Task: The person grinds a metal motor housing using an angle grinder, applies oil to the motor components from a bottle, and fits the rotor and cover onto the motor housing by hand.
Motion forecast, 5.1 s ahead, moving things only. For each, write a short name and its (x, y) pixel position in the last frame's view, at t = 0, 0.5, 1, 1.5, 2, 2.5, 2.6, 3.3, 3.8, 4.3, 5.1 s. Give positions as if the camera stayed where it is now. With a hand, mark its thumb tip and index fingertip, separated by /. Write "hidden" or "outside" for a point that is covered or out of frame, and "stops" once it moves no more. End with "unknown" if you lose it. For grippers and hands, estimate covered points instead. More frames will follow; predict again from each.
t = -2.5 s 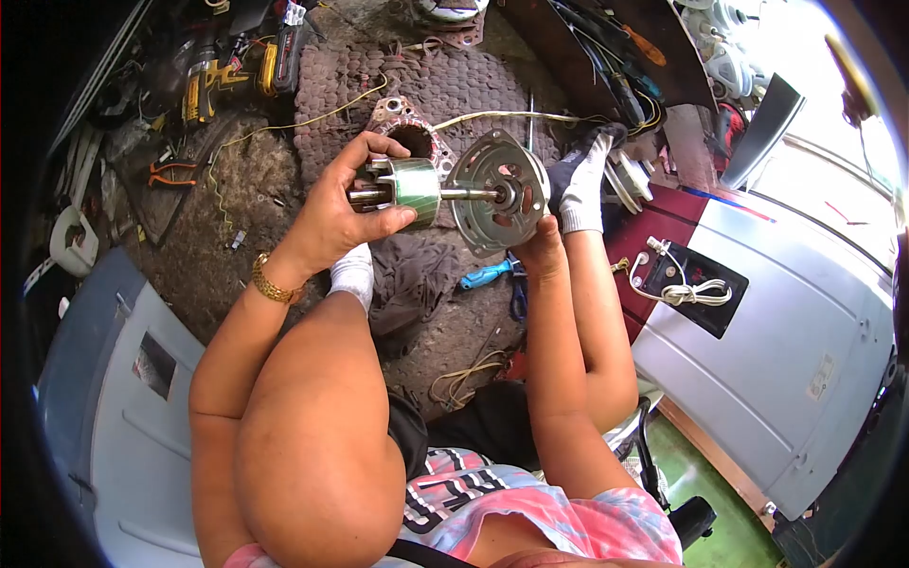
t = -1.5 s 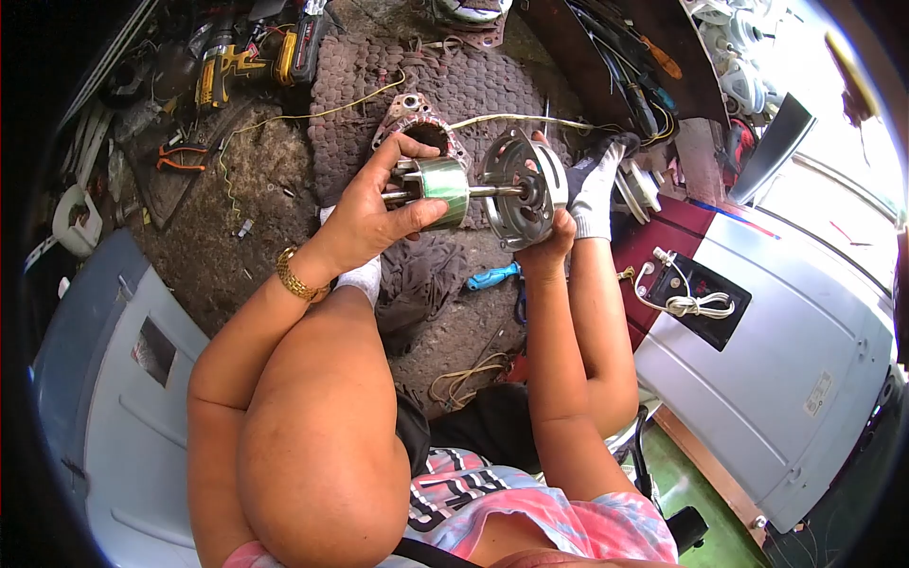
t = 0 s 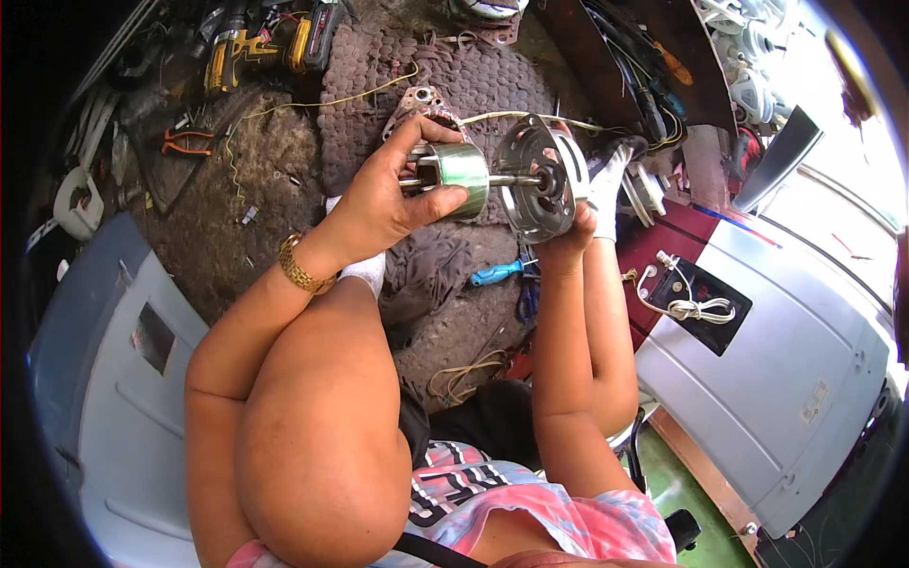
green metal rotor with shaft: (457, 179) (450, 180) (461, 187) (452, 180) (472, 184) (474, 201) (474, 201) (506, 147) (459, 145) hidden hidden
round slotted metal motor cover: (543, 179) (546, 183) (521, 188) (517, 180) (511, 190) (514, 192) (512, 185) (466, 140) (432, 138) (422, 135) (423, 139)
motor housing with stator and cord: (423, 112) (423, 112) (423, 112) (423, 112) (423, 112) (423, 112) (423, 112) (423, 112) (423, 112) (365, 131) (413, 88)
left hand: (468, 196)/(457, 149) (451, 170)/(451, 153) (473, 178)/(464, 157) (462, 199)/(452, 148) (474, 234)/(470, 158) (483, 234)/(476, 163) (484, 235)/(473, 163) (360, 110)/(352, 90) (364, 120)/(357, 104) (383, 126)/(374, 107) (405, 153)/(387, 131)
right hand: (586, 206)/(553, 132) (583, 212)/(564, 133) (562, 226)/(539, 136) (570, 225)/(518, 146) (549, 232)/(479, 166) (534, 230)/(498, 165) (528, 233)/(499, 165) (446, 182)/(501, 128) (424, 176)/(457, 127) (411, 175)/(441, 123) (421, 186)/(465, 106)

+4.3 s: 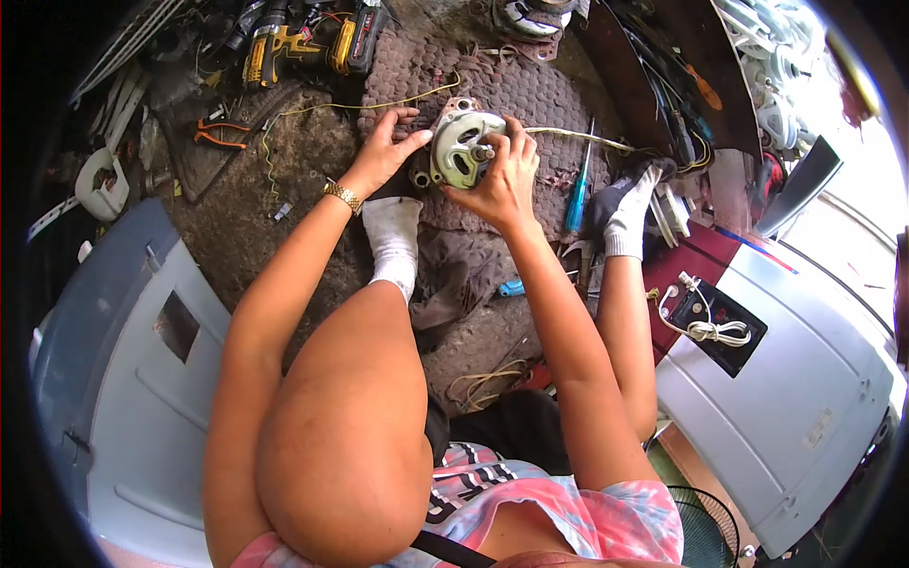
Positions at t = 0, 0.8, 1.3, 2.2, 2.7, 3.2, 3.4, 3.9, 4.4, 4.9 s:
round slotted metal motor cover: (466, 148) (465, 151) (464, 154) (465, 152) (466, 151) (478, 154) (472, 153) (479, 156) (496, 162) (486, 168)
motor housing with stator and cord: (438, 149) (484, 113) (500, 114) (491, 115) (506, 121) (523, 152) (528, 143) (508, 178) (549, 172) (515, 165)
dark gray rag: (460, 280) (460, 280) (460, 280) (460, 280) (460, 280) (460, 280) (460, 280) (449, 282) (495, 250) (492, 281)
left hand: (426, 135)/(417, 114) (447, 163)/(429, 139) (450, 141)/(436, 135) (454, 128)/(442, 113) (473, 126)/(452, 120) (477, 132)/(454, 116) (476, 131)/(444, 114) (478, 137)/(444, 115) (501, 189)/(456, 134) (481, 170)/(449, 131)
right hand: (453, 186)/(485, 137) (461, 197)/(508, 122) (465, 198)/(500, 119) (458, 191)/(504, 114) (461, 191)/(504, 117) (516, 148)/(525, 121) (514, 130)/(513, 132) (453, 298)/(471, 284) (530, 207)/(543, 181) (545, 247)/(562, 248)

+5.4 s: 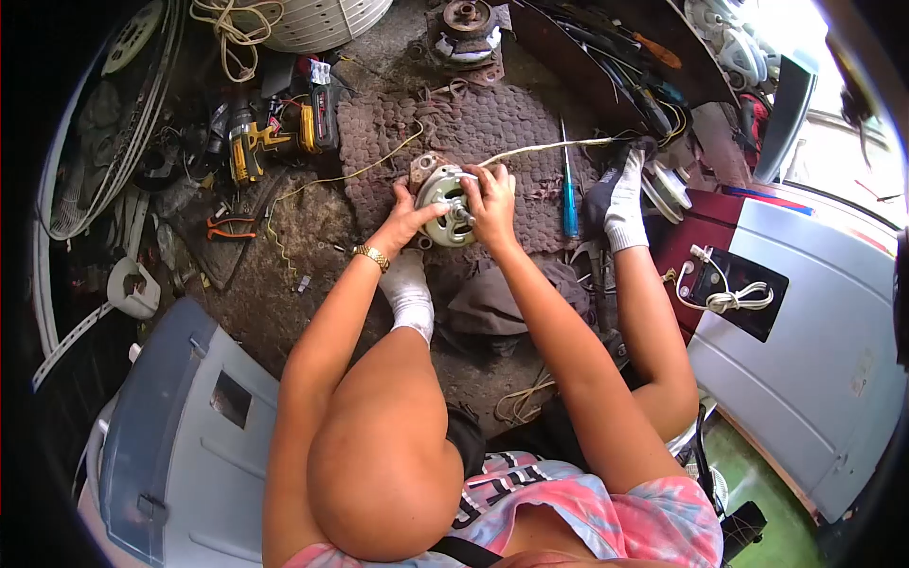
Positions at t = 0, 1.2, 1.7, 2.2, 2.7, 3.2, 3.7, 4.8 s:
claw hammer with wooden handle: hidden hidden (601, 289) (601, 289) (601, 289) (601, 289) (601, 289) (510, 175)
right hand: (462, 178)/(468, 169) (481, 168)/(487, 156) (462, 178)/(459, 203) (452, 183)/(453, 205) (475, 176)/(458, 203) (480, 161)/(486, 164) (509, 167)/(513, 163) (481, 172)/(478, 160)

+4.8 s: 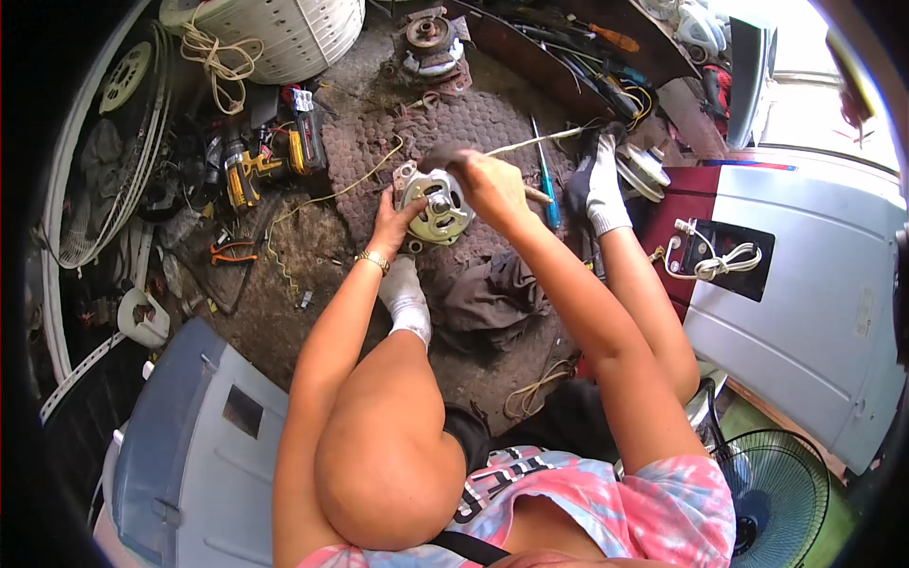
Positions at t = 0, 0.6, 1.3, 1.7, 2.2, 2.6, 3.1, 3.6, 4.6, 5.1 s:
round slotted metal motor cover: (438, 206) (439, 205) (439, 204) (429, 199) (428, 206) (425, 206) (426, 206) (437, 200) (459, 231) (452, 224)
motor housing with stator and cord: (412, 187) (414, 188) (412, 185) (408, 182) (408, 181) (407, 181) (411, 179) (412, 196) (420, 217) (420, 203)
claw hammer with wooden handle: (480, 170) (511, 211) (514, 260) (539, 253) stops
left hand: (424, 200)/(406, 182) (423, 198)/(405, 182) (424, 195)/(398, 180) (423, 199)/(405, 181) (421, 196)/(404, 182) (421, 194)/(403, 181) (421, 194)/(401, 182) (420, 181)/(409, 180) (454, 217)/(429, 196) (443, 224)/(418, 192)
right hand: (455, 172)/(451, 161) (505, 218)/(510, 203) (494, 275)/(479, 252) (444, 189)/(432, 200) (431, 185)/(440, 206) (431, 183)/(436, 204) (425, 185)/(426, 202) (477, 185)/(482, 172) (477, 215)/(477, 207) (465, 211)/(476, 192)

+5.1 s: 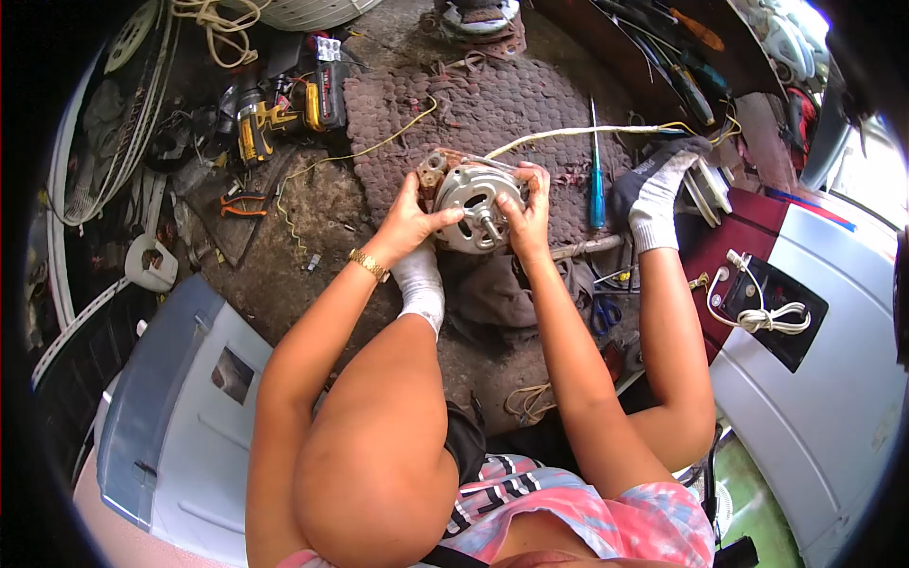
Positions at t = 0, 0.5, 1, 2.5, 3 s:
dark gray rag: (497, 294) (497, 294) (522, 310) (476, 306) (435, 324)
orange-handled pliers: (246, 204) (246, 204) (246, 204) (246, 204) (226, 203)
left hand: (465, 211)/(443, 167) (426, 202)/(414, 150) (495, 340)/(500, 314) (250, 168)/(242, 164) (248, 181)/(238, 181)
right hand: (495, 197)/(512, 177) (502, 256)/(524, 235) (556, 297)/(536, 291) (467, 354)/(480, 342) (445, 235)/(439, 205)

